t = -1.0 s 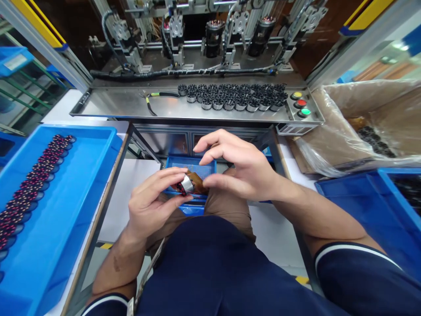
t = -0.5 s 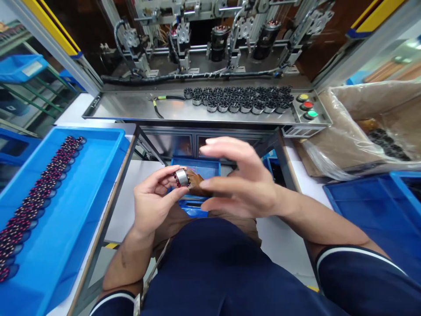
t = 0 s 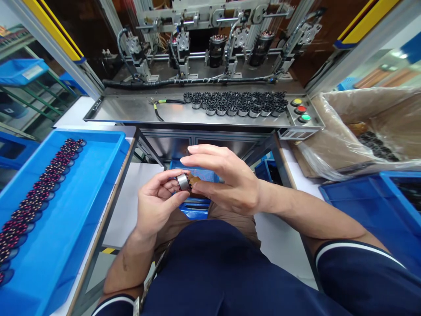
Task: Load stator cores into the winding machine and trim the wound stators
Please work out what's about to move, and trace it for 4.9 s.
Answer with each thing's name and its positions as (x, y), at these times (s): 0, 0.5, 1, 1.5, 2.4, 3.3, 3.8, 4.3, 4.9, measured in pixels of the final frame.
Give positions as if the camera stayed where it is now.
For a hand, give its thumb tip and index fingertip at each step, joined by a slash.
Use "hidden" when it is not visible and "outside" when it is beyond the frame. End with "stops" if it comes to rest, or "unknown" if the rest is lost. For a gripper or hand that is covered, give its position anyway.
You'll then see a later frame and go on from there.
wound stator with red coils: (184, 183) (172, 185) (132, 187) (128, 185) (170, 182) (169, 185) (170, 186) (171, 188) (175, 189)
green and black cutting pliers: (159, 104) (159, 104) (152, 104) (153, 97) (198, 204) (198, 205) (195, 206) (194, 204) (198, 185)
left hand: (189, 191)/(181, 170) (177, 195)/(170, 177) (135, 192)/(126, 179) (133, 188)/(124, 177) (176, 188)/(167, 173) (173, 191)/(167, 175) (169, 188)/(168, 179) (170, 190)/(169, 180) (176, 197)/(173, 187)
right hand: (199, 180)/(182, 167) (178, 191)/(180, 189) (151, 115)/(158, 96) (157, 99)/(159, 102) (196, 225)/(187, 192) (198, 214)/(188, 191) (195, 216)/(185, 190) (197, 214)/(185, 189) (199, 197)/(190, 176)

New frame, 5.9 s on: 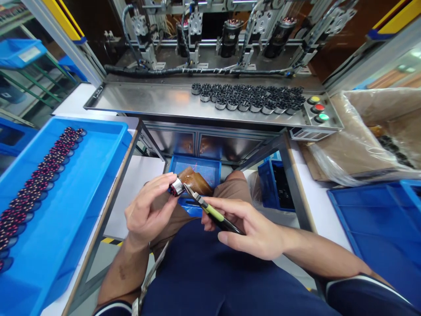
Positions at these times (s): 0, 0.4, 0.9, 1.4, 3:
wound stator with red coils: (176, 187) (177, 188) (176, 186) (175, 184) (144, 186)
green and black cutting pliers: (212, 211) (209, 209) (214, 193) (220, 188) (212, 196)
left hand: (178, 192)/(168, 182) (179, 193)/(169, 185) (176, 191)/(169, 181) (177, 190)/(171, 180) (136, 200)/(138, 169)
right hand: (218, 238)/(196, 198) (215, 234)/(193, 197) (212, 214)/(203, 182) (218, 208)/(210, 180) (208, 207)/(204, 191)

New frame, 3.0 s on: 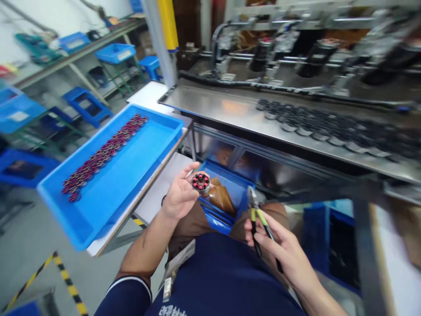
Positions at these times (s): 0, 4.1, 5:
green and black cutting pliers: (257, 218) (210, 37) (210, 43)
left hand: (196, 193)/(196, 165) (225, 106)/(221, 113) (224, 107)/(221, 114)
right hand: (252, 227)/(245, 208) (204, 18)/(204, 35) (205, 26)/(205, 41)

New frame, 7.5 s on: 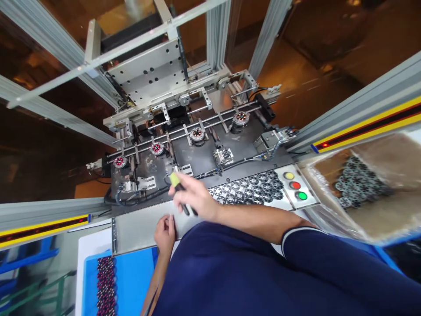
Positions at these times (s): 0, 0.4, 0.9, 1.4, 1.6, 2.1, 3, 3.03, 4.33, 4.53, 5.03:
green and black cutting pliers: (176, 183) (195, 157) (196, 155) (231, 191) (250, 149) (248, 138) (208, 228) (197, 225) (180, 214) stops
right hand: (171, 197)/(164, 179) (190, 157)/(189, 152) (193, 154)/(191, 149) (243, 207)/(215, 183) (254, 153)/(245, 143) (246, 138)/(244, 137) (219, 244)/(197, 224) (207, 239)/(191, 223) (158, 154)/(151, 151) (162, 154)/(157, 150) (163, 154)/(158, 151)

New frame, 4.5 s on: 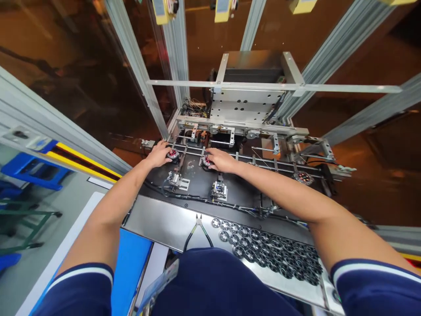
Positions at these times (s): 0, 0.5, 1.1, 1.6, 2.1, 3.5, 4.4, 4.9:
wound stator with red coils: (172, 154) (172, 154) (172, 154) (156, 208) (154, 227) stops
wound stator with red coils: (208, 162) (208, 161) (213, 167) (192, 231) (165, 223) stops
wound stator with copper coils: (252, 167) (252, 167) (252, 167) (252, 167) (252, 167) (255, 167) (317, 234) (307, 235)
left hand: (170, 160)/(171, 154) (172, 158)/(173, 155) (177, 155)/(174, 153) (157, 211)/(158, 211) (158, 225)/(158, 219) (258, 170)/(253, 168) (291, 232)/(321, 221) (292, 237)/(291, 210)
right hand: (209, 166)/(206, 160) (210, 166)/(206, 161) (210, 176)/(213, 175) (189, 239)/(189, 238) (196, 228)/(193, 221) (300, 184)/(296, 177) stops

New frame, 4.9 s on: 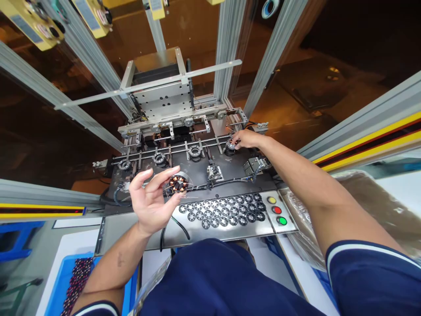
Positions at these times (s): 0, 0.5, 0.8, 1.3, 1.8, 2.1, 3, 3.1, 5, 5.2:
wound stator with copper coils: (178, 184) (147, 200) (107, 237) (132, 248) (131, 244) stops
wound stator with copper coils: (234, 143) (234, 144) (225, 142) (144, 242) (142, 239) stops
unwound black stator core: hidden hidden hidden hidden (189, 221) (192, 218) (127, 266) (123, 267) (128, 165) (128, 165)
left hand: (184, 190)/(157, 172) (157, 204)/(124, 191) (118, 235)/(91, 234) (135, 247)/(128, 243) (129, 261)/(113, 258) (142, 254)/(128, 247) (110, 273)/(128, 242) (105, 274)/(123, 248) (122, 236)/(116, 231) (122, 236)/(116, 231)
right hand: (233, 148)/(231, 146) (237, 146)/(232, 144) (219, 150)/(216, 148) (146, 244)/(144, 248) (191, 217)/(188, 213) (194, 224)/(192, 221) (120, 286)/(112, 270) (121, 279)/(113, 269) (126, 163)/(130, 165) (126, 164)/(130, 164)

